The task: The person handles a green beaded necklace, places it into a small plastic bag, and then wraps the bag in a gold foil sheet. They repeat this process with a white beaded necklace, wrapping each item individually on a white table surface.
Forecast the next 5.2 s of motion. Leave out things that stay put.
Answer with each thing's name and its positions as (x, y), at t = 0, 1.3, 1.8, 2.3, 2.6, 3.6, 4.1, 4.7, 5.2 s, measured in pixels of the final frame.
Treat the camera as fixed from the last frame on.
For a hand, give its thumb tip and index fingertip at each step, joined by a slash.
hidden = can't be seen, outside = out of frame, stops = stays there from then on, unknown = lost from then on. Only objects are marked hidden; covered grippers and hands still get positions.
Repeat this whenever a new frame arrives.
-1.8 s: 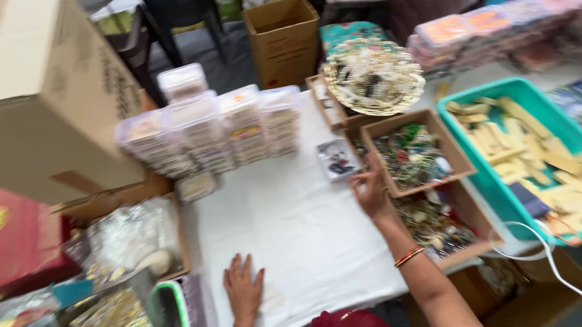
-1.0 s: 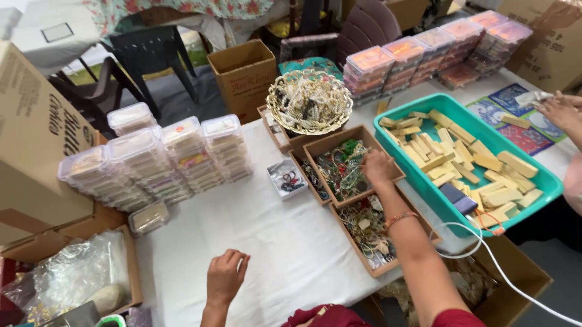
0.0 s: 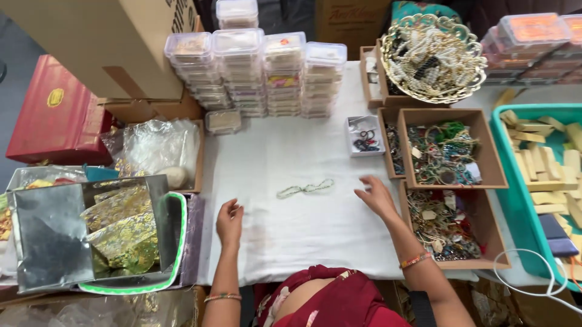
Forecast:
green beaded necklace: (306, 189) (318, 194) (314, 193) (306, 189) (306, 191) (306, 187) (298, 187) (308, 187) (300, 189)
left hand: (245, 206)/(239, 197) (321, 193)/(319, 185) (282, 177)/(283, 172) (296, 205)/(293, 195) (286, 198)/(281, 191) (288, 196)/(281, 186) (288, 197)/(280, 186) (288, 196)/(276, 180) (282, 197)/(273, 180)
right hand: (355, 191)/(361, 178) (323, 189)/(322, 189) (343, 191)/(345, 186) (316, 203)/(314, 192) (328, 197)/(333, 195) (325, 194)/(330, 179) (312, 205)/(318, 180) (328, 200)/(340, 176) (349, 174)/(363, 156)

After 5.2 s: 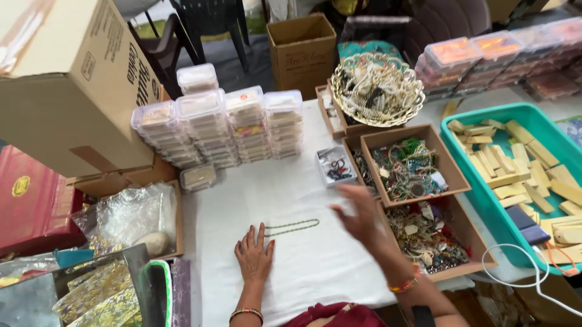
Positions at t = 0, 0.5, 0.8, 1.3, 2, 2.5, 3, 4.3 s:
green beaded necklace: (289, 227) (288, 225) (294, 226) (301, 206) (300, 228) (299, 240) (313, 230) (303, 235)
left hand: (272, 239)/(261, 223) (267, 235)/(259, 225) (264, 226)/(262, 224) (284, 207)/(284, 210) (288, 235)/(284, 225) (286, 236)/(283, 227) (289, 234)/(288, 231) (291, 237)/(285, 237)
right hand: (331, 207)/(341, 189) (325, 239)/(324, 222) (314, 239)/(314, 232) (314, 195)/(310, 193) (320, 227)/(317, 219) (321, 233)/(312, 234) (341, 231)/(334, 232) (324, 239)/(316, 237)

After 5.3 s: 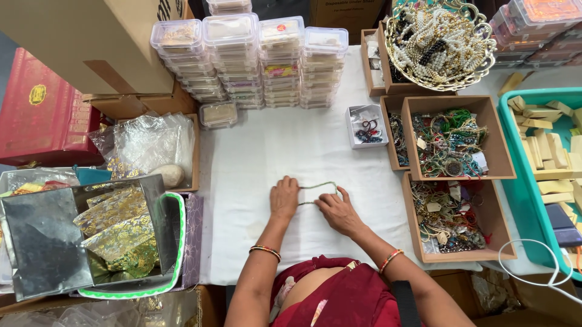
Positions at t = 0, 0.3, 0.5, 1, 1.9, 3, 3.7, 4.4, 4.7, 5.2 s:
green beaded necklace: (315, 192) (308, 195) (302, 192) (318, 205) (320, 211) (332, 207) (323, 211) (302, 195) (314, 200) (317, 190)
left hand: (302, 189)/(297, 187) (285, 187)/(280, 183) (328, 198)/(325, 188) (305, 191)/(296, 203) (308, 199)/(299, 209) (291, 182)/(292, 186) (315, 196)/(310, 196) (282, 187)/(281, 191) (308, 190)/(309, 192) (317, 189)/(317, 185)
right hand: (322, 209)/(316, 202) (339, 205)/(329, 202) (324, 202)/(323, 197) (337, 198)/(338, 197) (327, 205)/(328, 203) (331, 189)/(333, 187) (315, 202)/(314, 198) (328, 193)/(327, 190) (313, 193)/(313, 191) (315, 196)/(316, 193)

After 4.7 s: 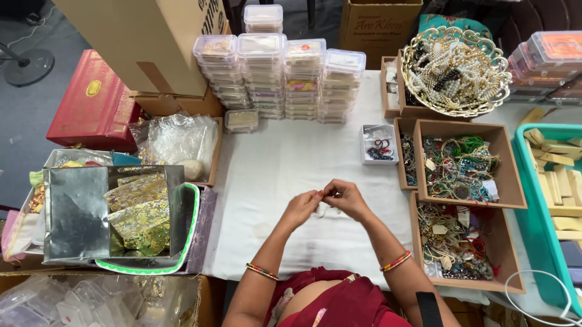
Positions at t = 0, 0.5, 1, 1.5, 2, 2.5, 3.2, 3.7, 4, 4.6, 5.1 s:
green beaded necklace: (325, 205) (328, 197) (329, 212) (323, 201) (328, 207) (324, 199) (323, 191) (320, 192) (323, 199) (323, 205) (326, 209)
left hand: (320, 195)/(321, 198) (329, 195)/(329, 192) (324, 198)/(322, 201) (320, 193)/(322, 201) (320, 188)/(321, 203) (322, 187)/(320, 201) (323, 195)/(322, 196) (320, 194)/(319, 193) (316, 199)/(316, 196) (215, 128)/(212, 124) (193, 141)/(189, 140)
right hand: (324, 199)/(325, 197) (326, 202)/(327, 199) (325, 204)/(326, 201) (338, 194)/(338, 191) (325, 195)/(328, 193) (328, 195)/(329, 192) (327, 189)/(326, 184) (326, 195)/(324, 189) (333, 191)/(318, 195) (324, 199)/(319, 196) (327, 196)/(319, 202)

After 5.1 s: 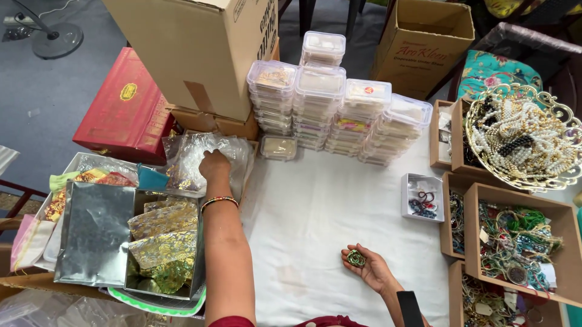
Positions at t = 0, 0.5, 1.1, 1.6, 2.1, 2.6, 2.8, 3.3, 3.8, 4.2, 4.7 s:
green beaded necklace: (356, 258) (355, 260) (355, 258) (351, 249) (361, 259) (364, 266) (370, 262) (358, 251) (355, 256) (355, 216) (366, 273)
small clear plastic bag: hidden hidden (217, 143) (331, 231) (342, 247) (345, 244) (351, 240) (354, 246) (357, 255) (369, 225) (357, 249)
left hand: (220, 157)/(215, 154) (220, 174)/(216, 168) (201, 139)/(196, 136) (334, 227)/(334, 225) (350, 251)/(348, 242) (347, 244)/(347, 244) (345, 249)/(349, 247) (346, 260)/(359, 240) (352, 270)/(363, 244) (360, 257)/(378, 246) (336, 230)/(333, 217)
right hand: (359, 244)/(348, 247) (359, 246)/(348, 248) (361, 249)/(349, 249) (355, 241)/(348, 239) (363, 249)/(360, 248) (364, 255)/(361, 258) (384, 250)/(370, 255) (386, 242)/(359, 241) (394, 245)/(368, 247) (412, 258)/(415, 248) (366, 234)/(371, 223)

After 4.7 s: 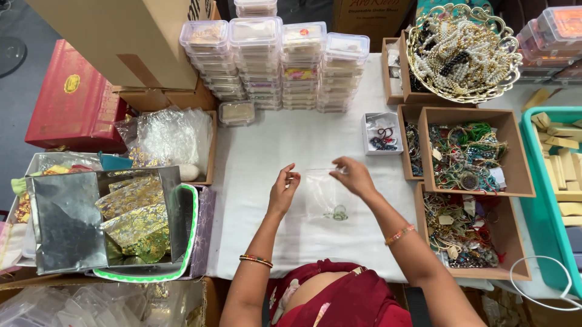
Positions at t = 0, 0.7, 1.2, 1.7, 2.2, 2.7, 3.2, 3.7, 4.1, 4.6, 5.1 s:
green beaded necklace: (337, 213) (327, 211) (331, 210) (337, 210) (342, 215) (342, 215) (342, 215) (346, 221) (351, 203) (346, 204) (332, 215)
small clear plastic bag: (326, 193) (328, 206) (331, 209) (329, 207) (335, 211) (335, 211) (335, 211) (341, 210) (352, 195) (349, 199) (334, 207)
gold foil wrapper: hidden hidden hidden (136, 204) (136, 204) (131, 206) (228, 180) (297, 202) (276, 194) stops
left hand: (299, 176)/(296, 166) (315, 210)/(312, 204) (321, 213)/(321, 206) (269, 192)/(263, 177) (146, 240)/(129, 220) (135, 219)/(132, 210) (222, 175)/(226, 162) (283, 172)/(266, 158) (304, 217)/(298, 208) (309, 200)/(304, 189) (328, 202)/(330, 201)
right hand: (329, 176)/(333, 166) (340, 214)/(338, 212) (340, 210)/(337, 199) (336, 206)/(337, 196) (354, 194)/(353, 190) (357, 197)/(358, 192) (346, 198)/(346, 192) (345, 210)/(353, 201) (359, 194)/(359, 190) (364, 192)/(358, 191) (346, 203)/(341, 197)

